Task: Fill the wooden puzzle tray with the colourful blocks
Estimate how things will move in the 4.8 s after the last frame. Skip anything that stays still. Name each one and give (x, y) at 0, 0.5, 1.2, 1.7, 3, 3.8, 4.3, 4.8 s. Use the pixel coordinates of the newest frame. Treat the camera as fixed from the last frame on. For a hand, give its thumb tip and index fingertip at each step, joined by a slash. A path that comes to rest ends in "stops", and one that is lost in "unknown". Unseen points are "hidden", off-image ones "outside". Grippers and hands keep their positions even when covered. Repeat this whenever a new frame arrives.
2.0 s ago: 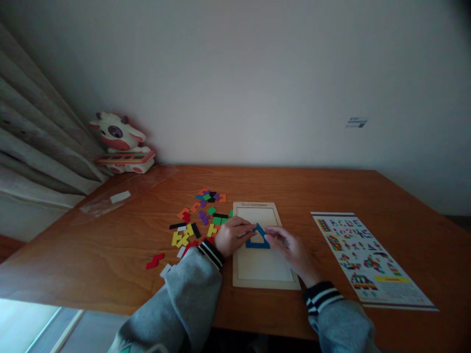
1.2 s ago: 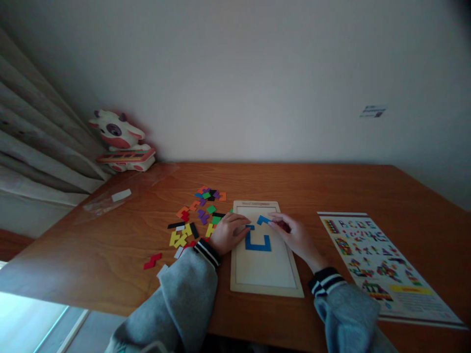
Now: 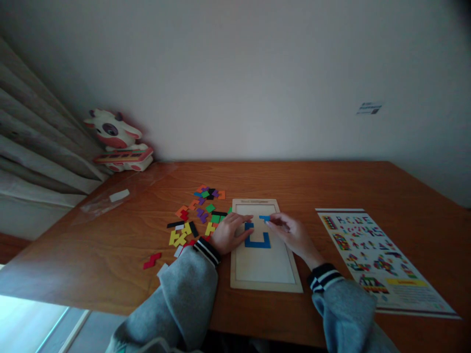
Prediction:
left hand: (252, 231)/(254, 217) (255, 231)/(257, 221) (250, 250)/(254, 236) stops
right hand: (269, 223)/(267, 220) (270, 224)/(265, 221) (261, 223)/(257, 221) (264, 247)/(260, 223) (267, 230)/(264, 225) (270, 247)/(267, 226) (270, 247)/(269, 236) (269, 249)/(270, 237)

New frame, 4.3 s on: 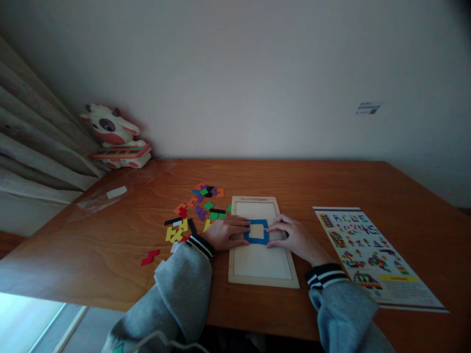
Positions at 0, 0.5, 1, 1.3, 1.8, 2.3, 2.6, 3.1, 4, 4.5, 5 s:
left hand: (249, 245)/(252, 232) (248, 246)/(252, 231) (248, 246)/(251, 232) (249, 246)/(251, 232) (249, 246)/(251, 232) (249, 246)/(252, 232) (249, 246)/(251, 232) (249, 246)/(252, 231) (249, 245)/(253, 231) (247, 237)/(249, 225) (210, 207)/(210, 200)
right hand: (267, 244)/(267, 234) (267, 246)/(268, 235) (266, 247)/(264, 232) (266, 244)/(265, 232) (267, 248)/(262, 220) (266, 244)/(261, 221) (266, 244)/(262, 221) (265, 243)/(261, 221) (264, 243)/(261, 221) (264, 242)/(262, 219) (272, 224)/(269, 216)

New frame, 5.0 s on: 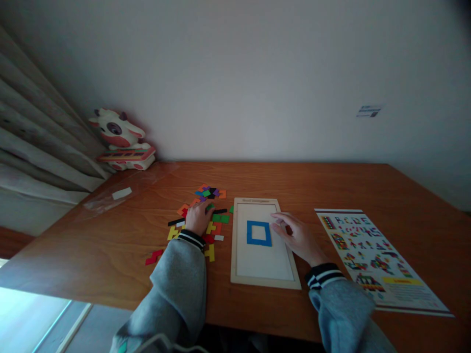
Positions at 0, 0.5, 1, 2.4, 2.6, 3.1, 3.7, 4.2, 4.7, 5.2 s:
green square block: (210, 207) hidden hidden (257, 229) stops
left hand: (213, 208)/(213, 202) (239, 217)/(236, 212) (226, 207)/(227, 207) (249, 222)/(251, 220) (251, 225)/(253, 223) (251, 227)/(254, 225) (252, 229)/(255, 228) (256, 238)/(259, 234) (250, 228)/(252, 224) (230, 217)/(236, 212)
right hand: (274, 225)/(271, 217) (270, 227)/(267, 220) (266, 229)/(263, 218) (259, 233)/(261, 225) (258, 234)/(260, 226) (259, 231)/(260, 225) (260, 227)/(261, 224) (265, 224)/(261, 224) stops

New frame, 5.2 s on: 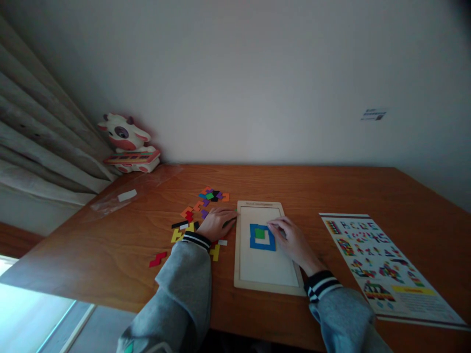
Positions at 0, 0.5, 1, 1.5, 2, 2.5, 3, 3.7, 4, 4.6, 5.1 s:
green square block: hidden (229, 223) (231, 223) (258, 233) (267, 231) stops
left hand: (233, 221)/(239, 215) (229, 227)/(231, 219) (233, 228)/(235, 216) (258, 240)/(258, 229) (261, 244)/(265, 237) (255, 242)/(260, 235) (257, 245)/(261, 237) (259, 248)/(262, 237) (261, 250)/(265, 239) (254, 238)/(259, 232) (258, 247)/(260, 236)

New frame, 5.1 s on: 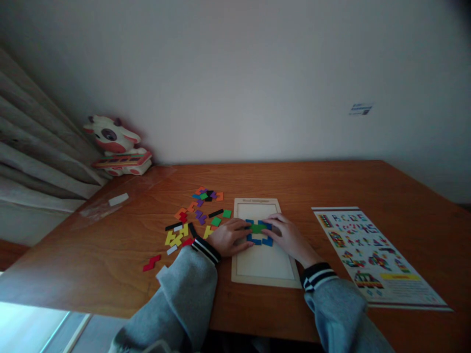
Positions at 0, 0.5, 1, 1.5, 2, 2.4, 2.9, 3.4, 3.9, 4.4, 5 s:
green square block: (227, 214) (227, 214) (229, 216) (236, 223) (255, 250) (255, 243) (254, 238) (253, 237) stops
left hand: (252, 245)/(254, 233) (255, 246)/(257, 235) (230, 217)/(234, 211) (242, 226)/(241, 219) (259, 262)/(261, 246) (262, 252)/(260, 245) (248, 250)/(247, 242) (249, 248)/(248, 241) (250, 247)/(252, 234) stops
right hand: (264, 229)/(261, 223) (264, 229)/(261, 223) (266, 225)/(263, 222) (263, 229)/(262, 222) (266, 225)/(263, 223) (265, 226)/(263, 224) (259, 234)/(260, 222) (258, 235)/(260, 222) (257, 235)/(255, 229) (256, 241)/(254, 232) (258, 237)/(254, 232)

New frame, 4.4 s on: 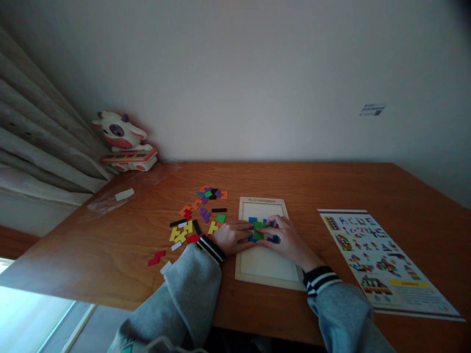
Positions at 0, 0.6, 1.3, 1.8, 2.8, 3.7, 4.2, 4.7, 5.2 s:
green square block: (208, 193) (208, 193) (208, 193) (208, 193) (208, 193) (208, 193) (208, 193) (223, 203) (243, 215)
left hand: (255, 246)/(254, 237) (255, 247)/(254, 236) (256, 249)/(259, 236) (258, 247)/(259, 237) (258, 247)/(259, 236) (257, 245)/(258, 236) (213, 204)/(214, 197) (211, 203)/(213, 202) (243, 220)/(243, 214)
right hand: (260, 240)/(258, 232) (262, 237)/(258, 232) (266, 230)/(261, 222) (270, 230)/(264, 225) (271, 228)/(267, 224) (275, 245)/(277, 238) (278, 230)/(277, 232) (281, 224)/(279, 226) (288, 235)/(282, 230)

